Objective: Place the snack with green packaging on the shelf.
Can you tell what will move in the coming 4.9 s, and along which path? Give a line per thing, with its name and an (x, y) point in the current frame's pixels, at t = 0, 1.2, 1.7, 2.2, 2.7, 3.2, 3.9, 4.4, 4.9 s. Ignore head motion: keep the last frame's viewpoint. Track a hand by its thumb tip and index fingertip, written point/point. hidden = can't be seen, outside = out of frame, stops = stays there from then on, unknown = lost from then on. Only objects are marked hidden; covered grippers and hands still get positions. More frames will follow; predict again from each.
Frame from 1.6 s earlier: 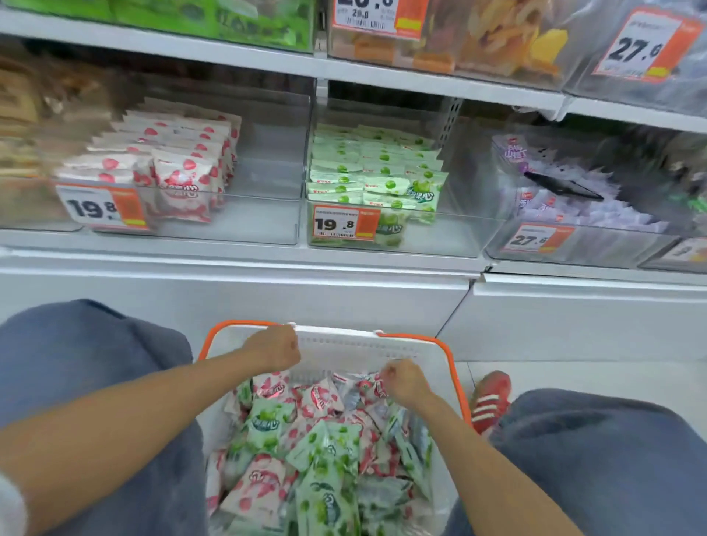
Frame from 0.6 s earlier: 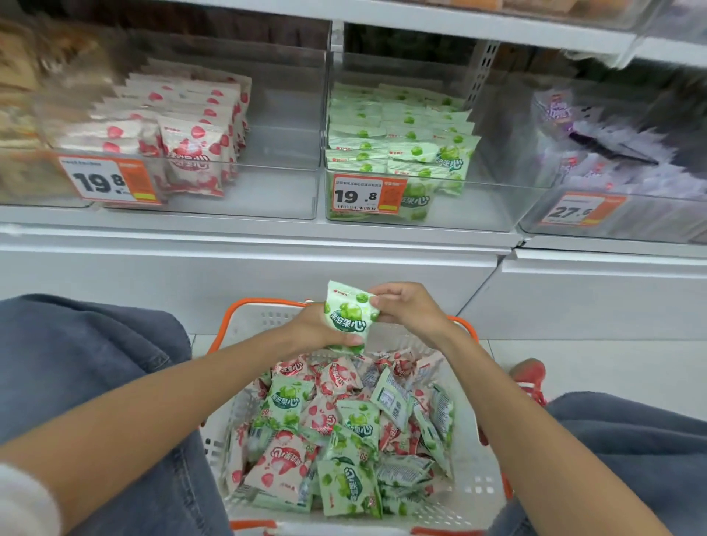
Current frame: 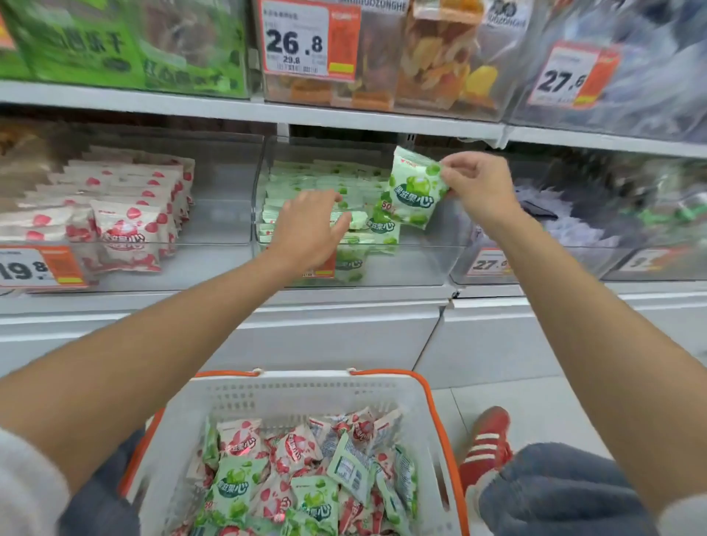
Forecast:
green snack packet: (414, 188) (385, 224) (386, 223) (386, 223) (386, 223) (386, 223) hidden hidden hidden
green snack packet: (352, 467) (352, 467) (352, 467) (346, 442) (338, 413) (356, 331) (391, 233) stops
left hand: (349, 210)/(338, 195) (345, 221)/(331, 212) (330, 303)/(331, 310) (275, 415)/(271, 431) (309, 413)/(304, 383) (359, 348)/(349, 349) (345, 214)/(332, 203) (347, 214)/(331, 206) (346, 214)/(331, 209)
right hand: (443, 174)/(436, 169) (371, 243)/(390, 234) (370, 302)/(362, 293) (332, 467)/(330, 445) (354, 407)/(340, 384) (359, 306)/(355, 310) (385, 225)/(386, 217) (379, 238)/(403, 237) (379, 246)/(397, 241)

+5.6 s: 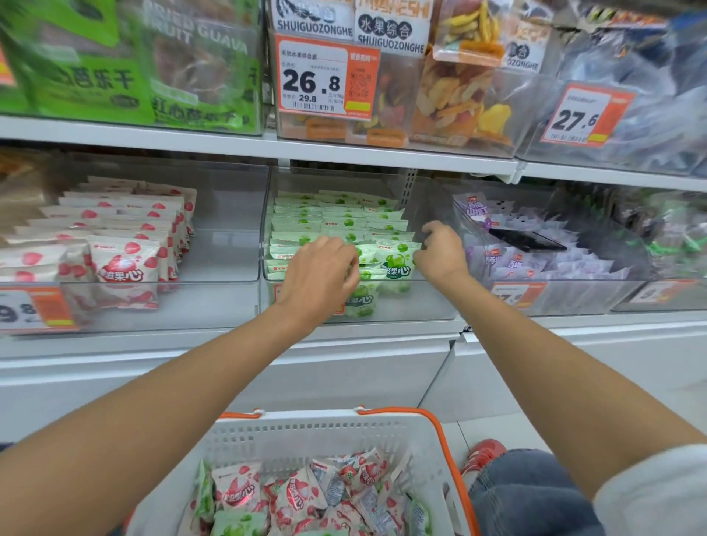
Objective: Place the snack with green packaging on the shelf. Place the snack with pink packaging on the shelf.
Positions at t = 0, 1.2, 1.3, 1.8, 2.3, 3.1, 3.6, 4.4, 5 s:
pink snack packet: (361, 469) (304, 465) (288, 437) (162, 304) (111, 238) (125, 279) stops
green snack packet: outside outside outside outside outside outside outside outside (362, 311)
left hand: (353, 262)/(351, 266) (278, 465)/(270, 420) (288, 457)/(277, 404) (156, 301)/(131, 332) (23, 256)/(31, 277) (24, 256)/(41, 264) (153, 392)/(155, 404) (211, 496)/(212, 504) (356, 299)/(339, 315)
right hand: (425, 254)/(424, 237) (317, 439)/(317, 451) (291, 414)/(293, 424) (189, 283)/(189, 280) (141, 216)/(140, 222) (141, 266)/(149, 262) (200, 354)/(197, 357) (311, 529)/(315, 515) (363, 282)/(364, 282)

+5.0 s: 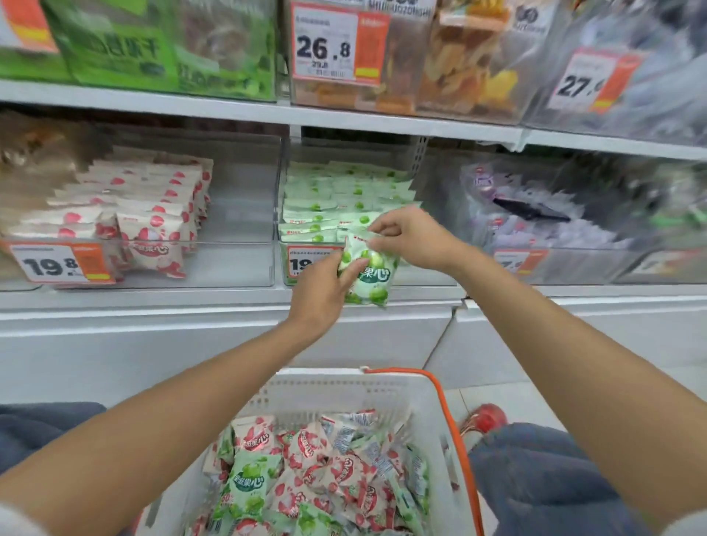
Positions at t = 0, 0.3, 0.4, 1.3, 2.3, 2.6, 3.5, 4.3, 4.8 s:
green snack packet: (369, 269) (426, 194) (424, 216) (406, 239) stops
pink snack packet: (347, 475) (347, 475) (347, 475) (347, 475) (347, 475) (324, 480) (140, 185) (152, 251) (143, 249)
left hand: (364, 257)/(348, 274) (373, 218)/(362, 209) (365, 220)/(348, 210) (363, 223)/(348, 215) (278, 435)/(274, 437) (266, 440)/(261, 446) (93, 173)/(107, 186) (119, 214)/(130, 217) (151, 233)/(155, 236)
right hand: (370, 243)/(372, 243) (432, 180)/(428, 179) (424, 201)/(423, 201) (409, 255)/(420, 250) (353, 465)/(352, 468) (335, 486)/(346, 460) (140, 192)/(154, 189) (184, 222)/(178, 227) (224, 275)/(209, 274)

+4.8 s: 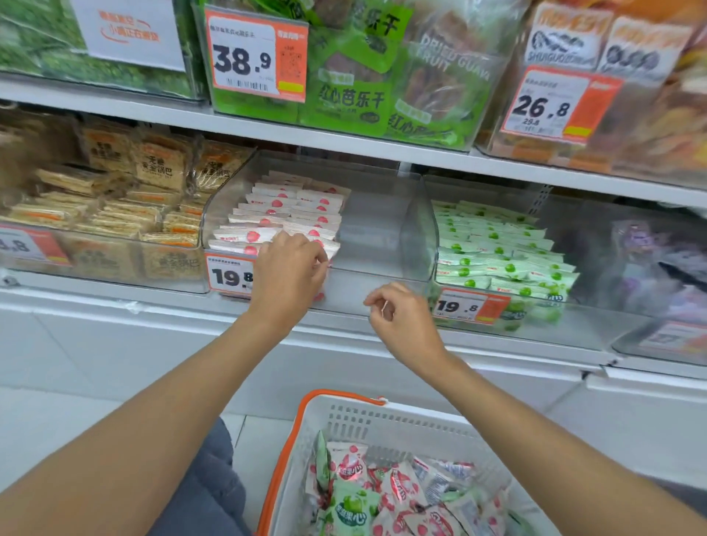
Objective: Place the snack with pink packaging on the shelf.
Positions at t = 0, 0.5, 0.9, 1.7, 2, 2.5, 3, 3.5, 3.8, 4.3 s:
pink snack packet: (402, 486) (402, 486) (384, 475) (368, 345) (337, 275) (315, 215) (306, 268) (312, 268) (311, 274) (302, 281)
left hand: (320, 261)/(322, 263) (350, 442)/(349, 453) (354, 455)/(356, 461) (385, 370)/(376, 361) (342, 300)/(333, 291) (268, 235)/(274, 235) (285, 240)/(297, 227) (318, 244)/(310, 247) (321, 251)/(297, 276) (284, 246)/(285, 222)
right hand: (378, 309)/(365, 307) (432, 498)/(440, 506) (397, 494)/(399, 489) (378, 324)/(374, 328) (353, 257)/(347, 260) (328, 213)/(326, 202) (312, 262)/(323, 266) (329, 263)/(327, 256) (323, 252)/(326, 256) (295, 265)/(307, 262)

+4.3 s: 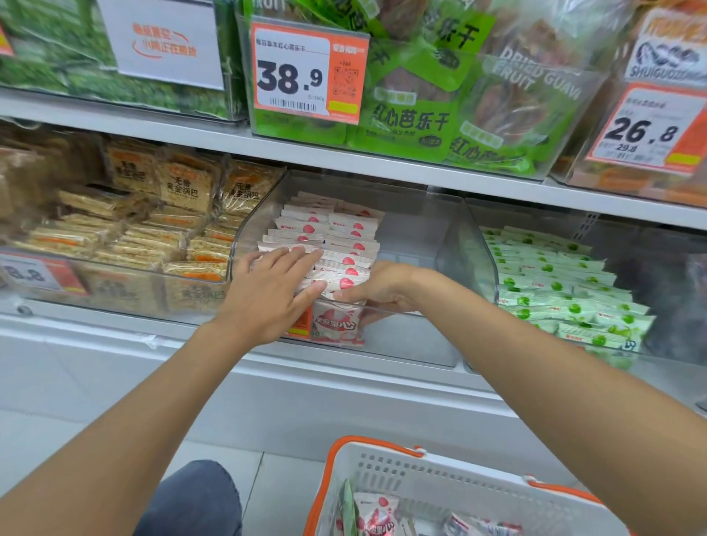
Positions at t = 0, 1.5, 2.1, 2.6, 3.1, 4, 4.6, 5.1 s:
pink snack packet: hidden outside (492, 514) (497, 300) (401, 236) (394, 226) stops
left hand: (321, 281)/(319, 251) outside (443, 476)/(423, 471) (431, 249)/(405, 276) (359, 246)/(345, 228) (336, 242)/(333, 227) (348, 256)/(342, 251) (339, 272)/(331, 264)
right hand: (331, 299)/(340, 293) outside (471, 493)/(468, 488) (438, 296)/(443, 270) (410, 244)/(412, 242) (371, 198)/(345, 228) (365, 242)/(361, 263) (360, 249)/(359, 290)

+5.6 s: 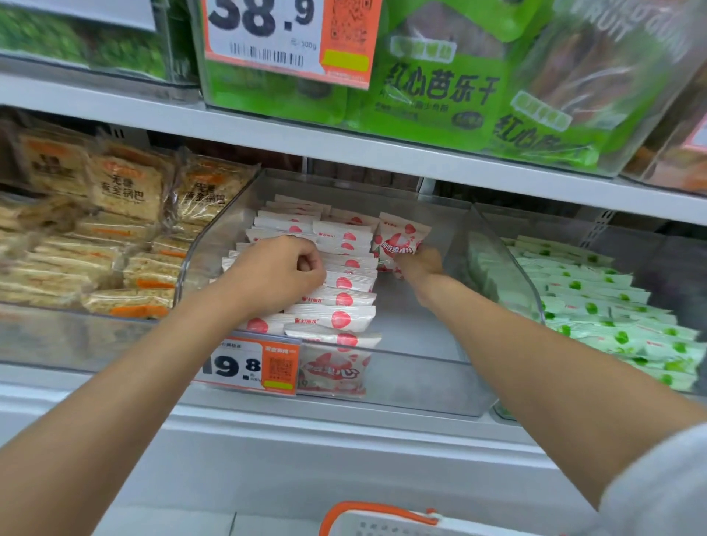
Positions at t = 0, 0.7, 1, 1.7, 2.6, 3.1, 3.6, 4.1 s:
pink snack packet: outside outside outside outside (454, 268) (395, 261) (398, 262) (395, 253)
left hand: (321, 270)/(320, 280) (429, 492)/(425, 505) outside outside (402, 254)/(379, 259) (359, 264)/(345, 250) stops
right hand: (393, 251)/(393, 247) (467, 428)/(455, 419) outside outside (426, 268)/(432, 259) (401, 249)/(419, 248) (411, 251)/(410, 240) (372, 264)/(390, 251)

